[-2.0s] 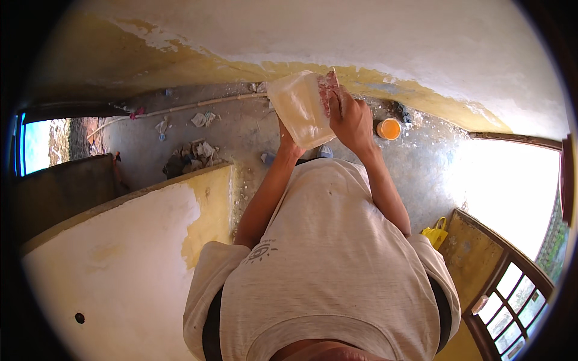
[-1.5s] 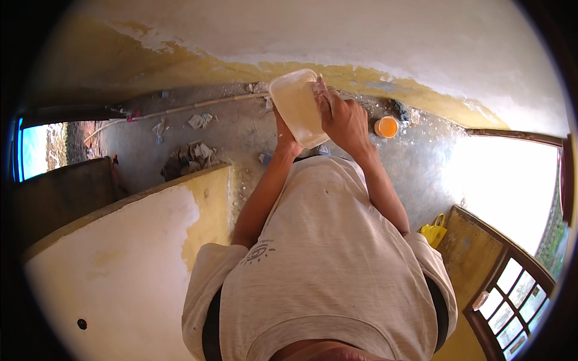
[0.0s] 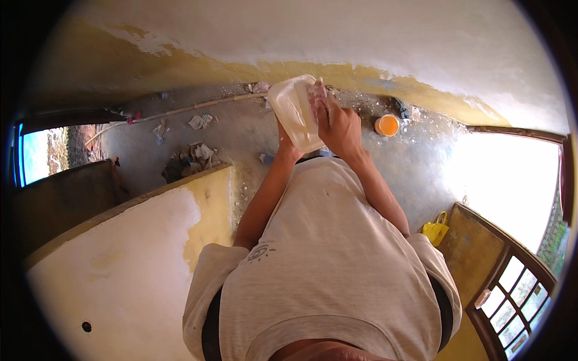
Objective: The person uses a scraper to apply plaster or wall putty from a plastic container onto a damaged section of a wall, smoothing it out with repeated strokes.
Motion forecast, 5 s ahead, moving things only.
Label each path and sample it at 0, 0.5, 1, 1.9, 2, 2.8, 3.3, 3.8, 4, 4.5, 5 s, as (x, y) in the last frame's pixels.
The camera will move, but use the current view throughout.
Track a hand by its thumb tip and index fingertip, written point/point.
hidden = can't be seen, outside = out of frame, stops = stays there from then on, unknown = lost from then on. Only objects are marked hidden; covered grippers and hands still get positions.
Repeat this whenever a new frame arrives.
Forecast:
white plastic putty container: (296, 113) (302, 105) (302, 98) (303, 108) (302, 109) (297, 114) (306, 113) (302, 112) stops
red putty scraper: (315, 98) (336, 88) (329, 100) (304, 106) (302, 108) (312, 103) (303, 107) (313, 108) (308, 104) (314, 106) (318, 99)
right hand: (319, 105)/(323, 101) (345, 101)/(344, 93) (345, 118)/(349, 100) (311, 123)/(311, 111) (310, 123)/(310, 113) (317, 115)/(320, 110) (306, 122)/(311, 116) (317, 121)/(322, 118) (311, 117)/(317, 113) (320, 119)/(321, 113) (324, 111)/(325, 107)

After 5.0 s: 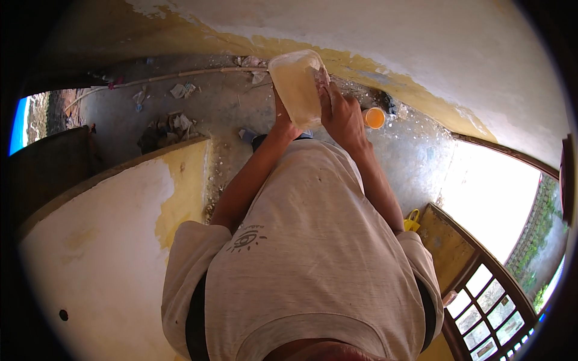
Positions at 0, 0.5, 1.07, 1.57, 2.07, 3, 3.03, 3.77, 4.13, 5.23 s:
red putty scraper: (321, 81) (325, 73) (307, 80) (308, 75) (317, 73) (309, 79) (304, 80) (304, 79) (308, 81) (310, 71)
right hand: (325, 94)/(326, 91) (327, 83)/(332, 83) (311, 91)/(314, 83) (312, 88)/(315, 82) (323, 89)/(326, 81) (311, 98)/(315, 88) (308, 99)/(312, 89) (309, 95)/(314, 92) (313, 95)/(318, 91) (311, 88)/(316, 87)

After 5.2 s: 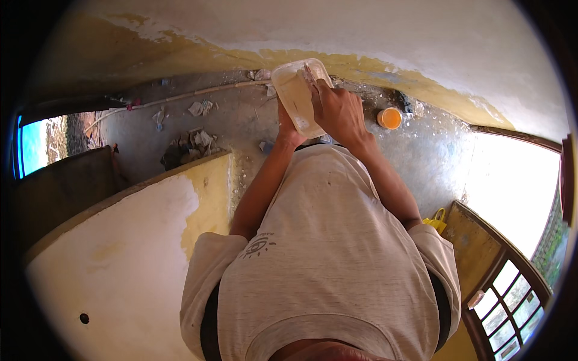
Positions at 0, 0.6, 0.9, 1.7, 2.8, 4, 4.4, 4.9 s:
white plastic putty container: (302, 97) (289, 90) (267, 89) (236, 91) (203, 88) (196, 99) (195, 100) (200, 103)
red putty scraper: (310, 80) (278, 85) (258, 77) (194, 92) (169, 96) (179, 80) (170, 90) (171, 90)
left hand: (282, 90)/(305, 79) (264, 91)/(286, 77) (245, 87)/(264, 71) (212, 95)/(231, 82) (177, 94)/(199, 76) (175, 96)/(194, 79) (171, 96)/(192, 79) (177, 98)/(196, 82)
right hand: (313, 97)/(319, 95) (288, 105)/(293, 96) (262, 96)/(267, 89) (199, 102)/(203, 93) (174, 103)/(177, 95) (181, 85)/(190, 84) (173, 93)/(183, 91) (176, 95)/(185, 92)

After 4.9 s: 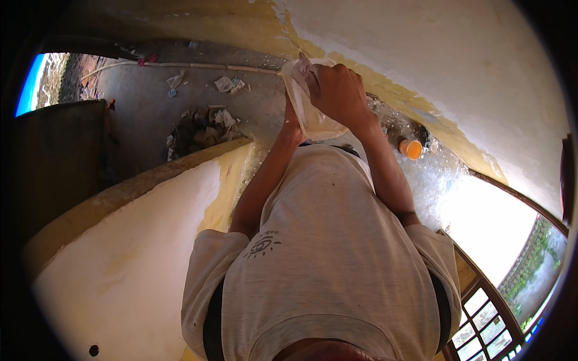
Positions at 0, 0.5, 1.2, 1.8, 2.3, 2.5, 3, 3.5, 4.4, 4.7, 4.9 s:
white plastic putty container: (315, 98) (315, 99) (297, 94) (303, 95) (302, 99) (300, 99) (297, 96) (303, 92) (287, 67) (299, 49) (305, 27)
red putty scraper: (305, 71) (296, 82) (303, 78) (293, 95) (288, 95) (296, 88) (322, 77) (308, 79) (321, 60) (337, 39) (342, 6)
left hand: (287, 80)/(313, 72) (288, 80)/(311, 70) (272, 83)/(296, 69) (270, 88)/(297, 76) (271, 91)/(295, 77) (271, 91)/(295, 78) (273, 87)/(300, 76) (279, 80)/(304, 69) (262, 63)/(288, 50) (270, 39)/(299, 28) (272, 16)/(301, 7)
right hand: (314, 82)/(324, 85) (305, 87)/(313, 89) (306, 94)/(313, 96) (305, 109)/(309, 99) (297, 107)/(304, 106) (303, 103)/(308, 102) (326, 93)/(331, 90) (317, 90)/(320, 85) (330, 70)/(324, 69) (343, 50)/(341, 45) (343, 18)/(342, 16)

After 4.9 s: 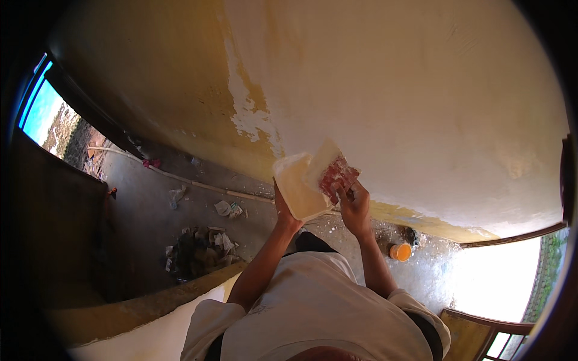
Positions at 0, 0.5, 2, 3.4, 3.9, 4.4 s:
white plastic putty container: (303, 186) (291, 158) (288, 123) (271, 133) (271, 136) (272, 139)
red putty scraper: (333, 172) (319, 149) (312, 93) (299, 24) outside (329, 34)
left hand: (277, 177)/(299, 165) (266, 148)/(290, 140) (258, 107)/(284, 100) (245, 122)/(269, 114) unknown
right hand: (335, 185)/(334, 180) (325, 153)/(326, 148) (330, 95)/(326, 92) (318, 22)/(315, 11) outside (340, 31)/(338, 26)

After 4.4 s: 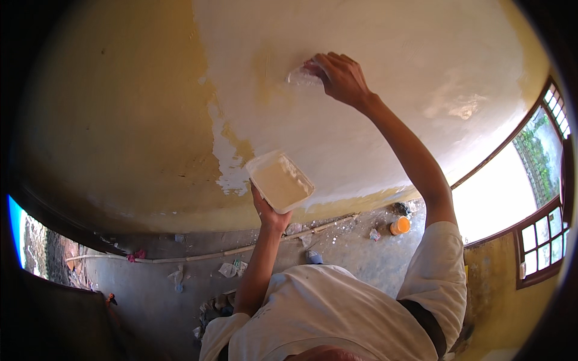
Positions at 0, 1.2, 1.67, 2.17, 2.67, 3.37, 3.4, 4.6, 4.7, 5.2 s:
white plastic putty container: (280, 181) (285, 194) (276, 192) (273, 198) (277, 198) (289, 192) (290, 193) (310, 195) (310, 199) (307, 206)
red putty scraper: (307, 73) (275, 70) (296, 5) (326, 71) (266, 129) (372, 51) (361, 55) (331, 180) (324, 188) (323, 188)
left hand: (252, 181)/(270, 167) (260, 189)/(278, 179) (251, 190)/(268, 178) (249, 194)/(265, 182) (254, 195)/(270, 184) (268, 185)/(284, 177) (269, 185)/(286, 176) (287, 191)/(305, 177) (287, 198)/(306, 183) (282, 208)/(299, 190)
right hand: (314, 68)/(313, 65) (288, 82)/(278, 65) (296, 27)/(283, 8) (331, 88)/(330, 77) (270, 144)/(260, 131) (360, 66)/(369, 49) (354, 74)/(362, 56) (334, 174)/(335, 173) (328, 182)/(329, 181) (326, 184)/(322, 180)

